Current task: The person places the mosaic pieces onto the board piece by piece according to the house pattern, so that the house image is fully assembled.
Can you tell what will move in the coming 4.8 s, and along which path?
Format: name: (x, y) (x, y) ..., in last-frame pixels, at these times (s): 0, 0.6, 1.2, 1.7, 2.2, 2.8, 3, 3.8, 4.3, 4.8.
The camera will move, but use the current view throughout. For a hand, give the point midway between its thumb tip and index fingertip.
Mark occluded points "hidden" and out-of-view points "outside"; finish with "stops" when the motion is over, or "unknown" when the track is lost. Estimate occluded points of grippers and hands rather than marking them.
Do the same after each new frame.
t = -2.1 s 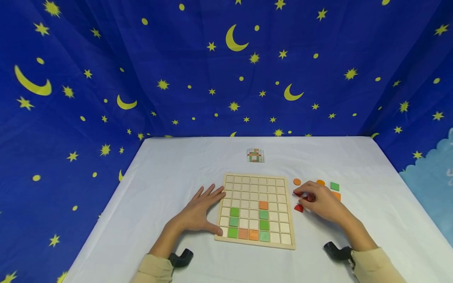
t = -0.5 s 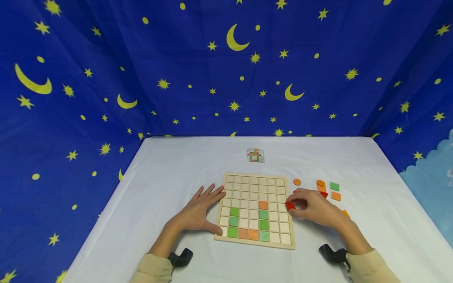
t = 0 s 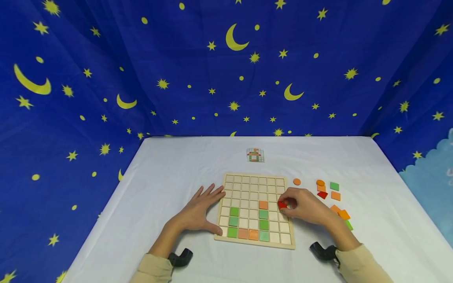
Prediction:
red quarter-circle tile: (282, 205) (275, 204) (272, 206) stops
light orange square tile: (335, 209) (335, 209) (335, 209) (335, 209) (335, 209) (335, 209) (335, 209) (335, 209) (334, 209) (322, 208)
right hand: (278, 208) (271, 206) (268, 207) (270, 207) (284, 206) (305, 207) (311, 207) (328, 206) (328, 209) (317, 209)

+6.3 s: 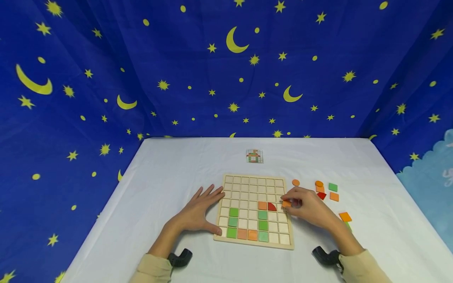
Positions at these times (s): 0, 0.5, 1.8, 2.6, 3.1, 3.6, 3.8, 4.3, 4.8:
light orange square tile: (287, 204) (278, 204) (255, 202) stops
right hand: (281, 204) (272, 205) (249, 204) (249, 207) (254, 205) (272, 203) (280, 202) (301, 203) (315, 202)

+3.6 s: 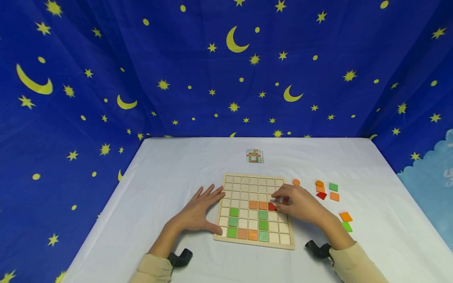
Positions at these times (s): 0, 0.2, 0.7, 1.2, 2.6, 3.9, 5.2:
light orange square tile: (335, 197) (335, 197) hidden hidden (334, 197) (310, 198) (284, 201)
right hand: (272, 203) (280, 202) (301, 203) (315, 202) (332, 198) (308, 199) (281, 202)

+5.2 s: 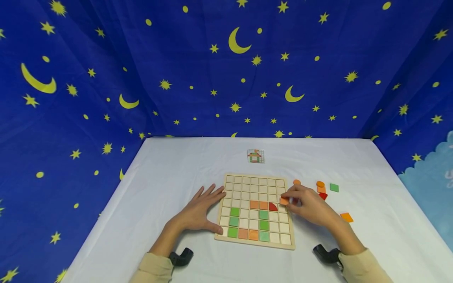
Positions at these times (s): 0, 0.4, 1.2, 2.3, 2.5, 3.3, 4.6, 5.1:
light orange square tile: (285, 201) (279, 203) (264, 203) (246, 204) stops
right hand: (282, 202) (276, 203) (261, 204) (242, 205) (241, 205) (254, 202) (299, 193) (311, 188)

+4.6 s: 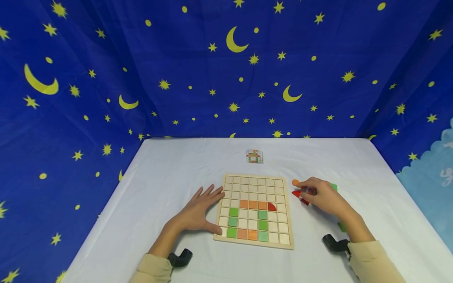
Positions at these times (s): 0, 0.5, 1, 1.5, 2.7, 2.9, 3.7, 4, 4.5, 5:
light orange square tile: hidden hidden (319, 189) (319, 188) (312, 193) (310, 192) (298, 191) (291, 193) (280, 193) (272, 194)
right hand: (297, 191) (309, 187) (317, 188) (316, 188) (308, 194) (306, 193) (294, 193) (287, 194) (277, 195) (268, 196)

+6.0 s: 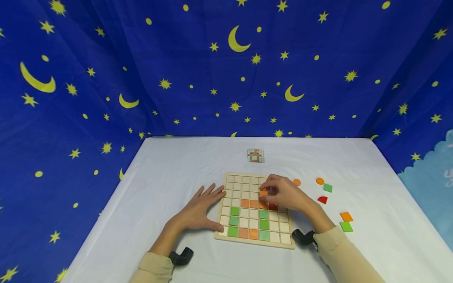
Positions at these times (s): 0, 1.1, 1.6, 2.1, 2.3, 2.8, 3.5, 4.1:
light orange square tile: (263, 193) (245, 195) (239, 197) (236, 201) stops
right hand: (259, 195) (239, 197) (233, 200) (232, 203) (232, 203) (237, 201) (257, 197) (272, 199)

